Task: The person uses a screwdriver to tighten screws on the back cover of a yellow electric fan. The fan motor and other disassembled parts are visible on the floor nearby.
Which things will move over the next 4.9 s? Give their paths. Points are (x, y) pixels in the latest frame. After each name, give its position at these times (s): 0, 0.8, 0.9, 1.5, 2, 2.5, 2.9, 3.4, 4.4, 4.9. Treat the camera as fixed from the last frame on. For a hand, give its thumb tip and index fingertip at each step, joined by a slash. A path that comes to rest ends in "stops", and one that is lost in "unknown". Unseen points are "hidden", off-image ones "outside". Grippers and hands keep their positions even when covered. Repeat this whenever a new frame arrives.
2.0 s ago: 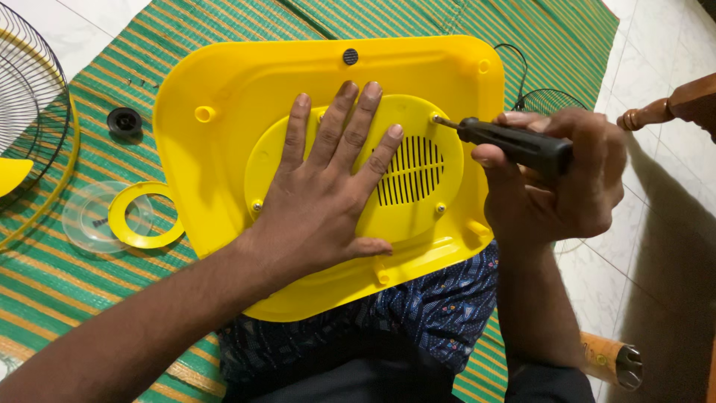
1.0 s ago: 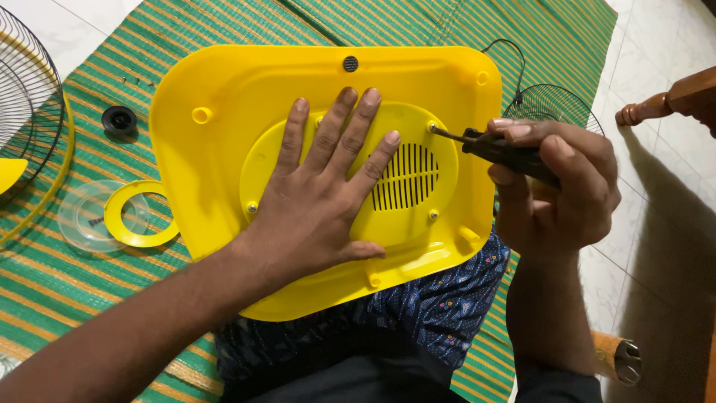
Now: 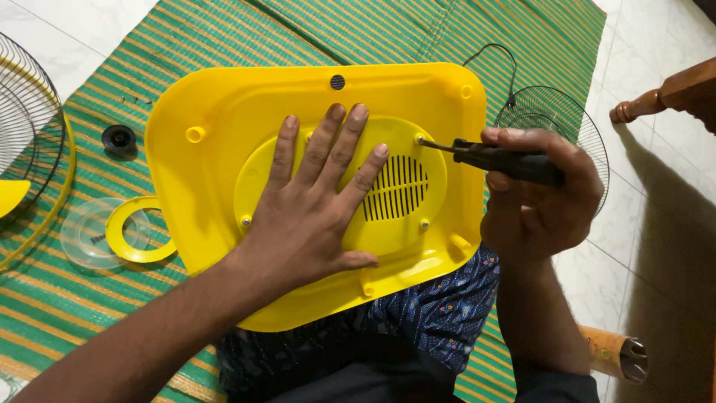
black-handled screwdriver: (494, 159) (491, 165) (491, 163) (461, 170) (446, 150) (506, 159) (492, 163) (482, 173) (539, 218) (485, 211)
left hand: (375, 266)/(382, 148) (378, 265)/(384, 148) (378, 264)/(384, 148) (380, 264)/(384, 148) (378, 268)/(386, 154) (380, 265)/(387, 150) (380, 266)/(387, 150) (380, 267)/(387, 152) (373, 274)/(387, 163) (366, 281)/(396, 198)
right hand: (500, 172)/(563, 140) (487, 173)/(549, 147) (484, 170)/(544, 144) (432, 174)/(486, 169) (449, 153)/(485, 126) (495, 169)/(574, 142) (470, 168)/(550, 152) (456, 179)/(541, 172) (566, 233)/(626, 223) (481, 226)/(551, 221)

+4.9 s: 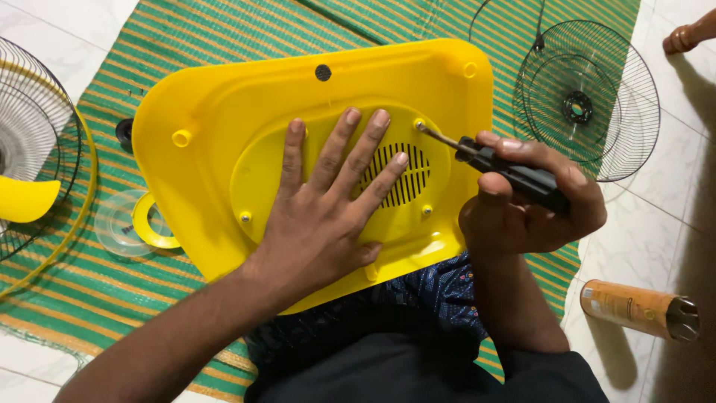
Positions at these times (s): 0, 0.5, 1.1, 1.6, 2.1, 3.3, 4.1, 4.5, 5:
black-handled screwdriver: (497, 168) (470, 171) (437, 196) (409, 100) (253, 137) (318, 141) (314, 142) (335, 152) (327, 147)
yellow fan base with vented cover: (320, 171) (316, 170) (329, 177) (325, 211) (340, 221) (354, 179) stops
left hand: (376, 248)/(401, 160) (378, 242)/(400, 159) (385, 244)/(403, 167) (350, 188)/(316, 118) (291, 157)/(244, 116) (317, 145)/(291, 119) (308, 152)/(279, 129) (328, 153)/(320, 144) (312, 151)/(301, 139)
right hand: (493, 186)/(574, 175) (448, 184)/(529, 186) (433, 199)/(480, 208) (391, 130)/(429, 72) (367, 198)/(336, 100) (366, 144)/(352, 49) (365, 148)/(347, 58) stops

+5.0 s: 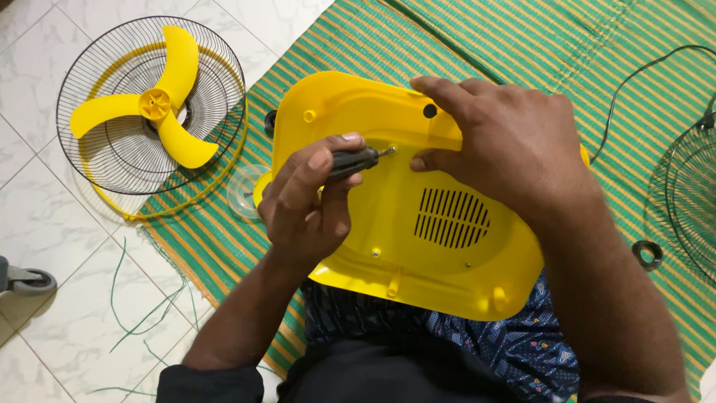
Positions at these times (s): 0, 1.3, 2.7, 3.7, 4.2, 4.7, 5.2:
black-handled screwdriver: (357, 162) (369, 165) (377, 197) (276, 207) (213, 245) (220, 242) (221, 239)
yellow fan base with vented cover: (398, 198) (399, 198) (396, 199) (379, 199) (368, 191) (347, 196) (347, 196)
left hand: (351, 162)/(323, 151) (350, 167)/(352, 149) (405, 204)/(430, 202) (305, 220)/(234, 208) (230, 259)/(184, 247) (235, 256)/(200, 255) (235, 256)/(203, 252)
right hand: (413, 167)/(421, 79) (416, 166)/(422, 81) (410, 165)/(416, 84) (398, 168)/(401, 75) (333, 221)/(296, 143) (314, 228)/(280, 149) (313, 228)/(280, 149)

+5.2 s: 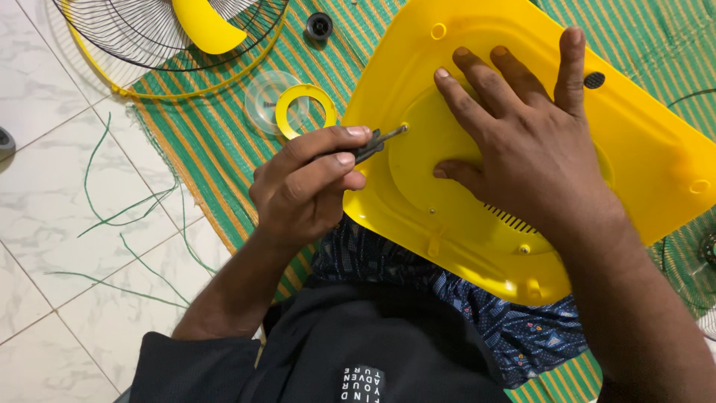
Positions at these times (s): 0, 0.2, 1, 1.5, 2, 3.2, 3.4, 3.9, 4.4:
black-handled screwdriver: (365, 149) (364, 148) (401, 148) (389, 153) (396, 145) (375, 233) (388, 235) stops
yellow fan base with vented cover: (500, 153) (500, 153) (505, 164) (506, 171) (502, 171) (491, 166) (496, 170) stops
left hand: (367, 174)/(344, 156) (369, 169)/(347, 154) (367, 167)/(383, 137) (356, 167)/(375, 144) (360, 182)/(353, 170) (358, 247)/(373, 228) (371, 256)/(391, 230) (387, 255)/(396, 230) (384, 254)/(392, 228)
right hand: (435, 173)/(443, 70) (433, 174)/(442, 71) (442, 181)/(442, 83) (442, 180)/(443, 84) (438, 179)/(438, 86) (455, 252)/(496, 145) (453, 246)/(517, 148) (453, 244)/(498, 153) (450, 244)/(494, 155)

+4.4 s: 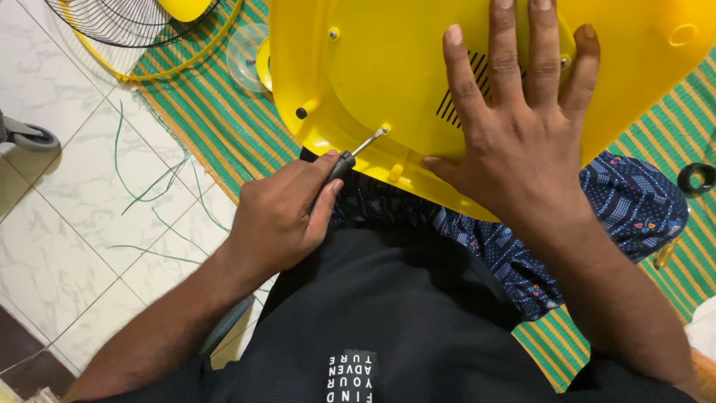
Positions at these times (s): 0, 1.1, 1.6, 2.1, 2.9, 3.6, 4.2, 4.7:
black-handled screwdriver: (343, 165) (346, 156) (352, 158) (359, 145) (405, 171) (409, 205) (439, 139) (417, 101)
yellow fan base with vented cover: (453, 63) (450, 65) (457, 62) (449, 62) (439, 59) (399, 45) (393, 19) outside
left hand: (339, 185)/(340, 155) (342, 181)/(339, 157) (348, 182)/(344, 164) (323, 171)/(325, 144) (387, 155)/(408, 188) (397, 221)/(406, 183) (322, 143)/(321, 145) (332, 132)/(324, 131)
right hand: (424, 161)/(448, 37) (438, 169)/(442, 42) (442, 166)/(444, 45) (433, 157)/(435, 50) (424, 147)/(427, 51) (405, 219)/(423, 179) (436, 150)/(487, 123) (398, 102)/(458, 86)

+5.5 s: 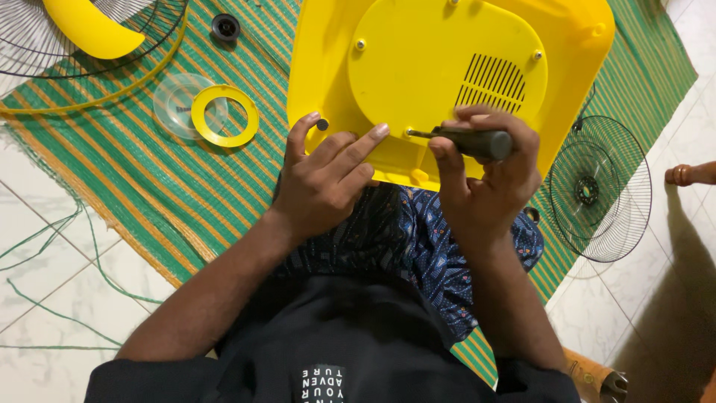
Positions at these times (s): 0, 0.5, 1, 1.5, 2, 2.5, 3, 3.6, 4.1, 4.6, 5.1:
black-handled screwdriver: (461, 140) (467, 132) (458, 134) (594, 190) (596, 199) (593, 195) (571, 191) (587, 189) (594, 180) (587, 187) (582, 200)
yellow fan base with vented cover: (444, 64) (450, 66) (460, 74) (467, 83) (455, 87) stops
left hand: (366, 169)/(358, 173) (368, 168)/(359, 176) (368, 173)/(359, 180) (392, 197)/(389, 181) (463, 199)/(502, 166) (467, 204)/(503, 165) (467, 202)/(502, 165) (465, 195)/(504, 161) (465, 201)/(501, 166) stops
right hand: (433, 138)/(482, 129) (443, 133)/(498, 114) (437, 141)/(454, 117) (617, 218)/(666, 197) (604, 214)/(667, 192) (594, 214)/(654, 186) (569, 200)/(599, 197) (560, 191)/(619, 187) (556, 176)/(623, 152) (541, 201)/(611, 160) (560, 209)/(608, 170)

